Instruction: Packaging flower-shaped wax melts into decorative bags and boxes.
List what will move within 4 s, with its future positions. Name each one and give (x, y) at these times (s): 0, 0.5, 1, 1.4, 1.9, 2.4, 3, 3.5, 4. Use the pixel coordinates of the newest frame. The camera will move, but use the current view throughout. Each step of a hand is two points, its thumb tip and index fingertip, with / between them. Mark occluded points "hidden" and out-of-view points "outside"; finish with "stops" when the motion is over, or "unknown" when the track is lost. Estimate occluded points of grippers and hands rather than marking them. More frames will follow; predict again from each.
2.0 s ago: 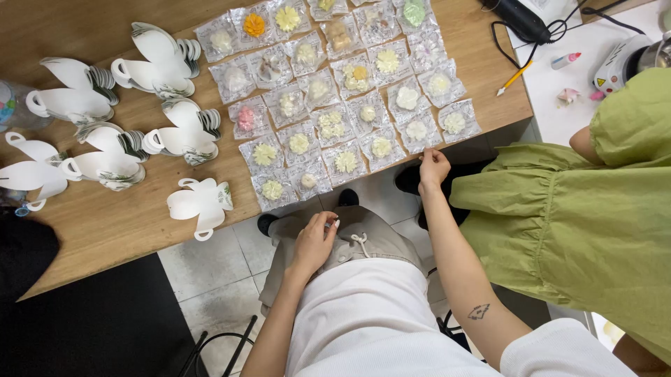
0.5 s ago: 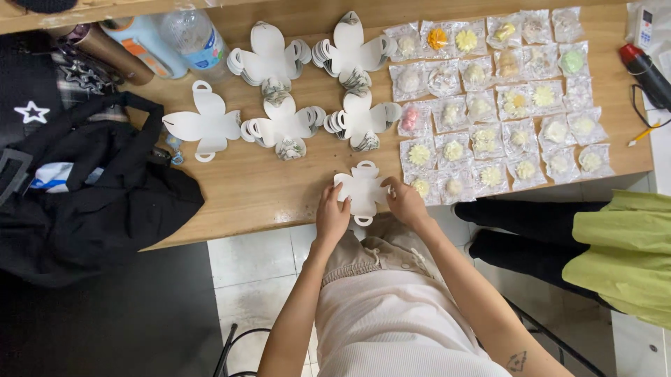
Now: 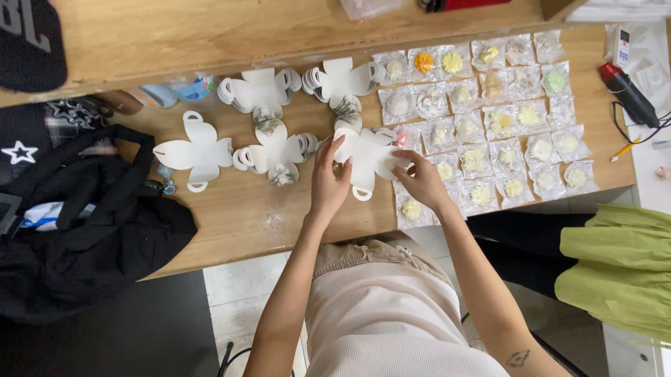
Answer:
white petal-shaped box blank: (365, 155) (373, 140) (366, 142) (364, 142) (359, 137) (365, 149) (366, 134) (367, 172) (356, 358)
left hand: (348, 158)/(341, 136) (370, 142)/(378, 131) (346, 144)/(352, 132) (351, 132)/(352, 122) (355, 165)/(356, 156) (356, 180)/(352, 151) (351, 160)/(353, 150) (360, 164)/(356, 146) (320, 173)/(314, 154)
right hand: (394, 171)/(395, 154) (362, 171)/(370, 157) (360, 169)/(370, 155) (368, 170)/(369, 172) (375, 157)/(373, 142) (394, 159)/(390, 138) (384, 162)/(376, 142) (370, 158)/(370, 146) (346, 185)/(334, 165)

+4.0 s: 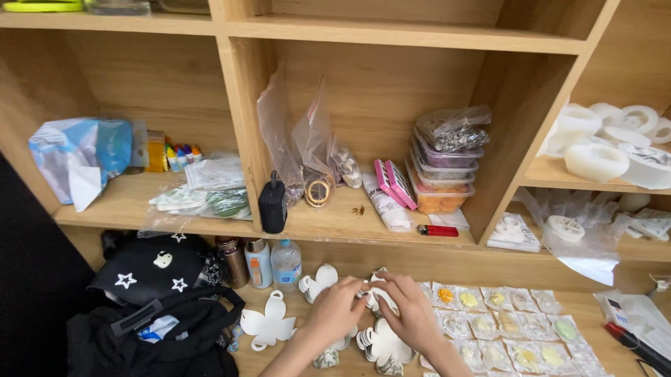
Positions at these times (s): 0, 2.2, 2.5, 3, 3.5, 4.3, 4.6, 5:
leaf-patterned petal box with white inside: hidden hidden (365, 41) outside outside outside outside outside
left hand: (367, 297)/(365, 291) outside (391, 116)/(305, 14) outside outside outside outside outside
right hand: (379, 300)/(374, 285) outside (448, 41)/(445, 28) outside outside outside outside outside

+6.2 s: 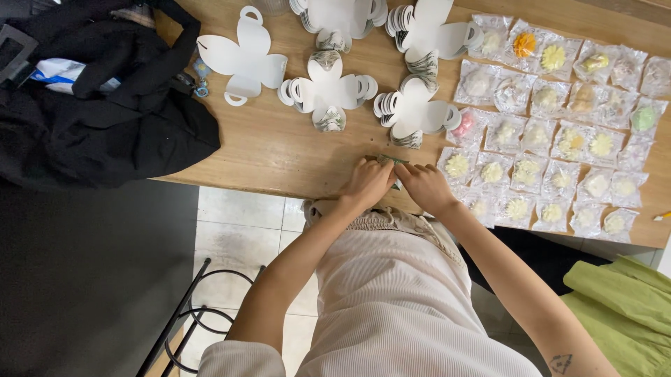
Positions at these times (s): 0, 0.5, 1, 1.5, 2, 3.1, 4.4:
left hand: (392, 173)/(387, 170) (402, 169)/(395, 168) (400, 181)/(383, 159) (394, 169)/(370, 137) (384, 181)/(365, 155) (378, 180)/(373, 179) (393, 175)/(389, 172)
right hand: (407, 181)/(404, 174) (403, 181)/(408, 162) (415, 191)/(418, 180) (425, 190)/(423, 175) (419, 207)/(417, 183) (406, 181)/(405, 177) (410, 182)/(413, 178)

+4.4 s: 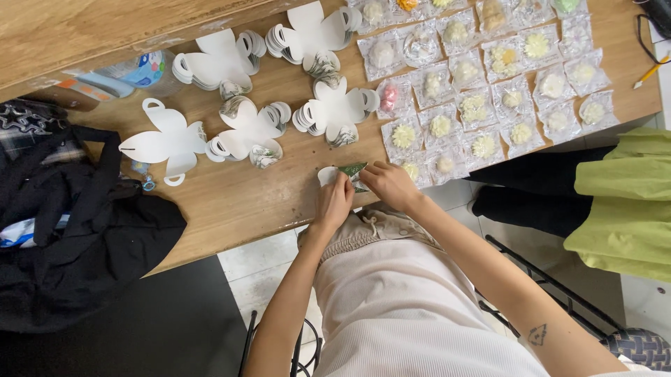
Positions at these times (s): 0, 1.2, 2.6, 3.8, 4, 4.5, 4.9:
leaf-patterned petal box with white inside: (349, 174) (328, 189) (323, 193) stops
pale blue flower wax melt in clear bag: hidden (329, 195) (336, 179) (390, 176) (406, 173) (484, 150) (550, 134)
left hand: (351, 183)/(346, 182) (340, 216)/(310, 168) (323, 181)/(319, 174) (366, 157)/(372, 161) (382, 152)/(385, 157) (456, 133)/(452, 144) (516, 113)/(508, 126)
right hand: (366, 183)/(367, 179) (371, 191)/(367, 180) (351, 162)/(351, 156) (406, 154)/(414, 168) (423, 150)/(428, 164) (498, 128)/(494, 145) (552, 119)/(546, 105)

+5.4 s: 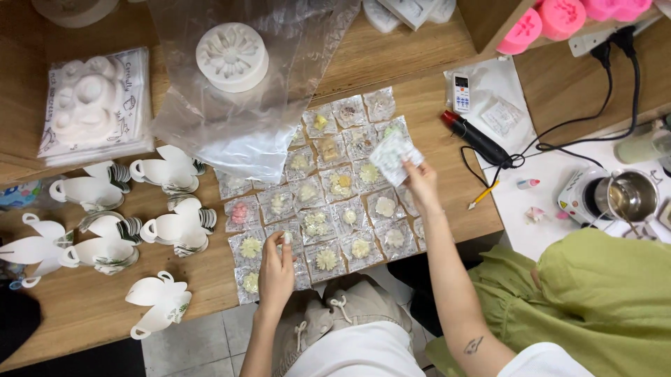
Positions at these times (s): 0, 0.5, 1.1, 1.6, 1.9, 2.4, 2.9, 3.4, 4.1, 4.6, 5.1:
leaf-patterned petal box with white inside: (160, 302) (160, 302) (160, 302) (160, 302) (160, 302) (166, 279) (175, 283) (151, 233) hidden hidden hidden
pale blue flower wax melt in clear bag: (394, 157) (414, 91) (411, 98) (411, 85) stops
left hand: (285, 242)/(280, 234) (260, 259)/(252, 253) (266, 258)/(256, 251) (244, 272)/(234, 265) (187, 295)/(179, 291) (148, 298)/(140, 301) (180, 300)/(182, 288) (139, 239)/(151, 226) (198, 160)/(190, 147) (192, 162)/(187, 150) (206, 164)/(206, 157)
right hand: (405, 160)/(403, 157) (416, 94)/(421, 91) (415, 100)/(431, 92) (329, 130)/(333, 127) (234, 232)/(231, 222) (189, 267)/(196, 243) (186, 274)/(189, 259) (193, 220)/(193, 196) (249, 158)/(251, 149) (262, 154)/(262, 151) (249, 155)/(249, 146)

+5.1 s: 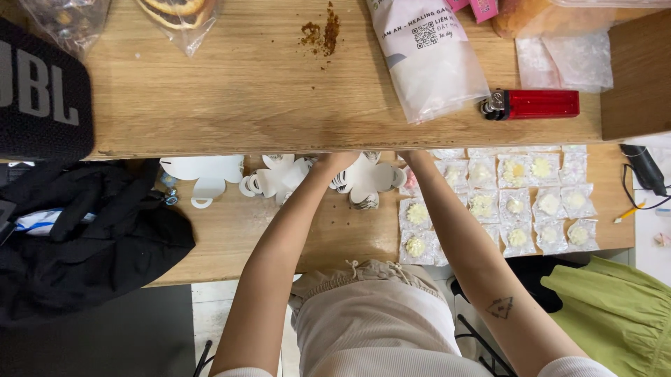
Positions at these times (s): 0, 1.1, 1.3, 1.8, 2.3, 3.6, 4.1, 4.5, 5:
left hand: (360, 138)/(359, 130) (354, 141)/(354, 127) (359, 135)/(360, 119) (366, 147)/(370, 124) (378, 147)/(374, 130) unknown
right hand: (387, 131)/(385, 120) (375, 129)/(378, 123) (375, 131)/(379, 128) (358, 122)/(356, 106) (357, 128)/(352, 110) (394, 276)/(389, 269) (440, 335)/(434, 328) (499, 355)/(495, 345) (496, 346)/(491, 335)

